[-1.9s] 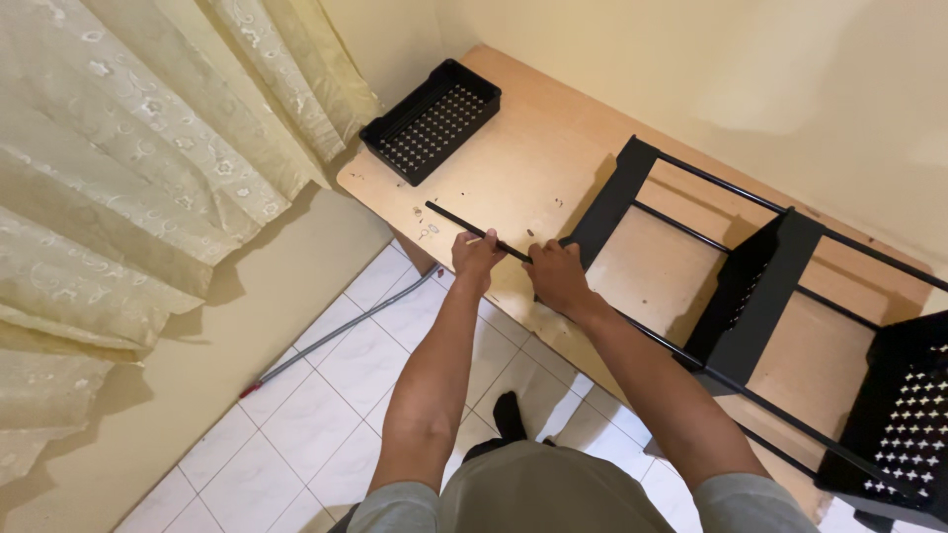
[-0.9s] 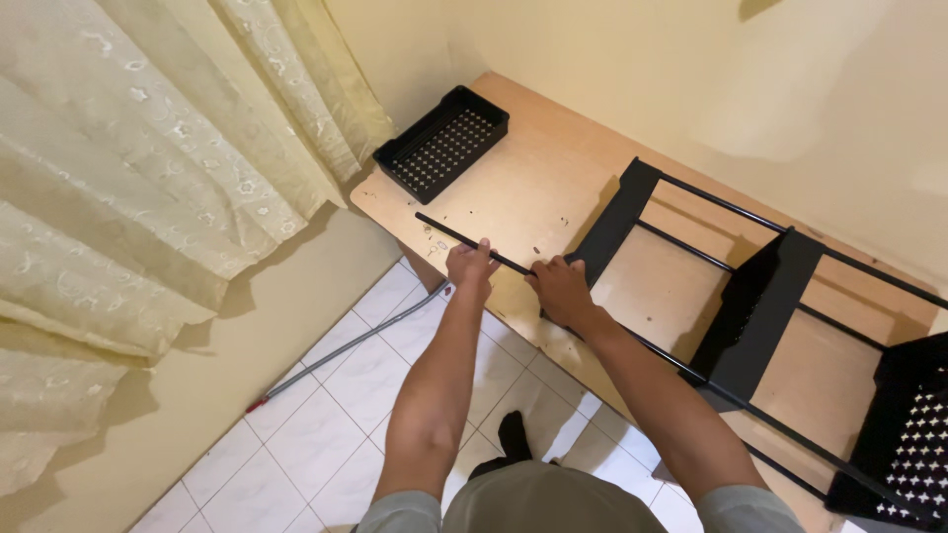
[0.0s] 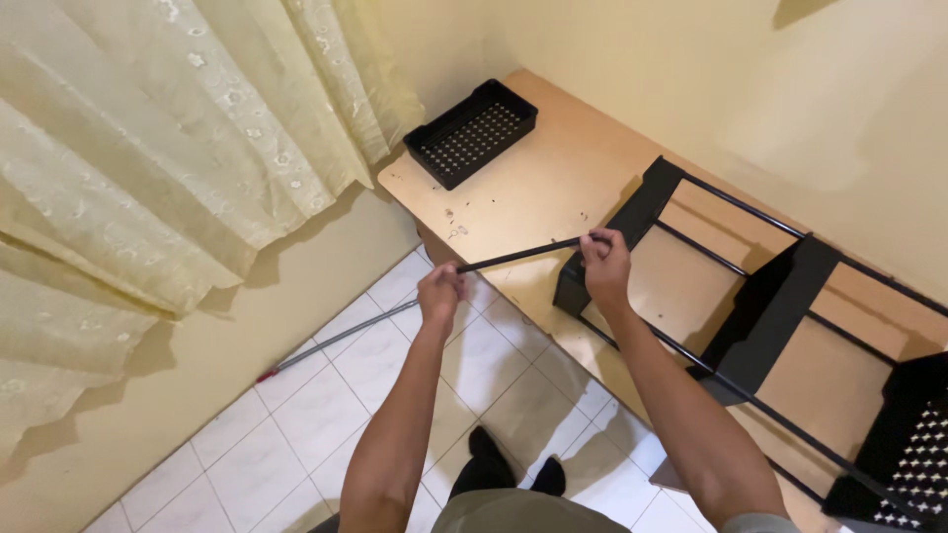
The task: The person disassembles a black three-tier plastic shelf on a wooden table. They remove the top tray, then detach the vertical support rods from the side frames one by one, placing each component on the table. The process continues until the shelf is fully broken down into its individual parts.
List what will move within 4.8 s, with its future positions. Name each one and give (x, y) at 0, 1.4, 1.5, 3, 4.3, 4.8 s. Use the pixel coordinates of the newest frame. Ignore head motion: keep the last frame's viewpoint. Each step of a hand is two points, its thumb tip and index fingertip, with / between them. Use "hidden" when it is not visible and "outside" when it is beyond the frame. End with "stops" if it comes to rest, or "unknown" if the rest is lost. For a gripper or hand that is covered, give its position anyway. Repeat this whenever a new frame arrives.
black support rod: (526, 253) (414, 227) (415, 220) (458, 124) (459, 109) hidden
left hand: (450, 267)/(460, 266) (371, 286)/(374, 270) (369, 277)/(373, 262) (423, 156)/(430, 149) (430, 137)/(439, 134) (437, 137)/(445, 130)
right hand: (585, 239)/(590, 235) (399, 271)/(407, 260) (399, 266)/(406, 253) (433, 158)/(442, 160) (453, 157)/(453, 170) (452, 195)/(453, 209)

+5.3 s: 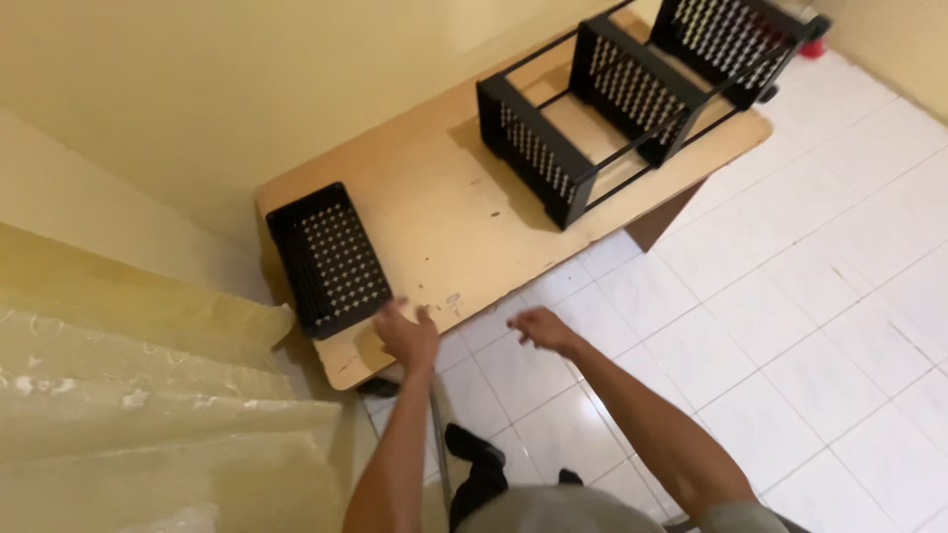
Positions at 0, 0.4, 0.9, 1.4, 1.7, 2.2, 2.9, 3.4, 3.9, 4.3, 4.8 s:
black three-tier wheeled shelf: (634, 89) (634, 89) (634, 89) (634, 89) (634, 89) (634, 89) (629, 72) stops
left hand: (421, 310)/(405, 304) (536, 325)/(523, 310) (566, 277)/(548, 269) (554, 190)/(545, 195) (547, 177)/(536, 182) (549, 170)/(541, 184) (533, 148)/(535, 161) (531, 149)/(531, 161) (537, 152)/(525, 157) (541, 152)/(531, 161) (540, 155)/(531, 163)
right hand: (512, 319)/(509, 326) (639, 347)/(632, 349) (694, 351)/(693, 348) (690, 253)/(695, 243) (646, 220)/(647, 210) (611, 165)/(607, 149) (575, 157)/(573, 151) (572, 160)/(570, 153) (572, 161)/(568, 157) (576, 164)/(573, 158) (590, 155)/(590, 149)

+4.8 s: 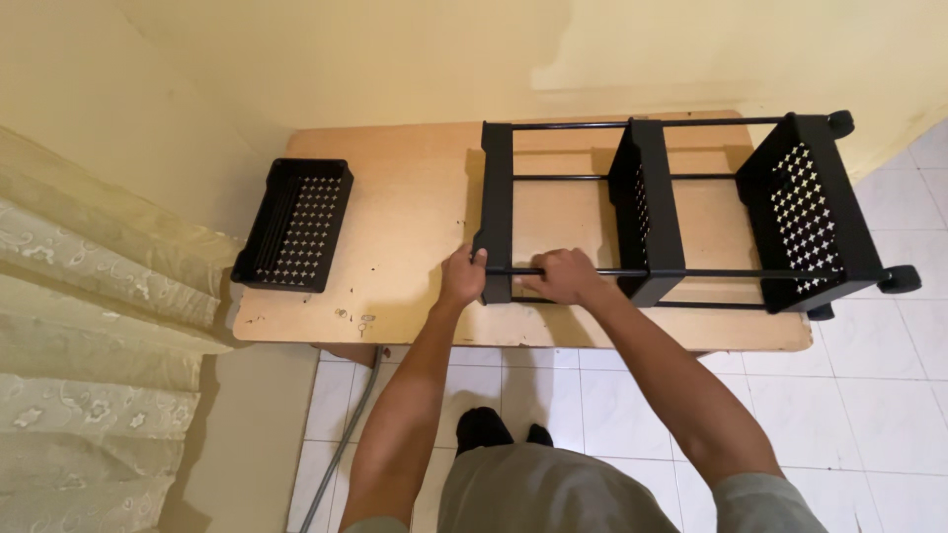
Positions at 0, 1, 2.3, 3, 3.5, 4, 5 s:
black three-tier wheeled shelf: (647, 212) (637, 222) (628, 238) (661, 220) (655, 226) (635, 205) (664, 200)
left hand: (483, 250)/(477, 251) (479, 255)/(478, 258) (618, 347)/(598, 300) (685, 251)/(665, 221) (674, 198)/(660, 180) (658, 151)/(642, 140) (545, 185)/(539, 184)
right hand: (518, 281)/(537, 273) (557, 302)/(587, 291) (770, 281)/(746, 278) (802, 208)/(774, 208) (820, 149)/(789, 157) (788, 123)/(757, 138) (604, 171)/(606, 170)

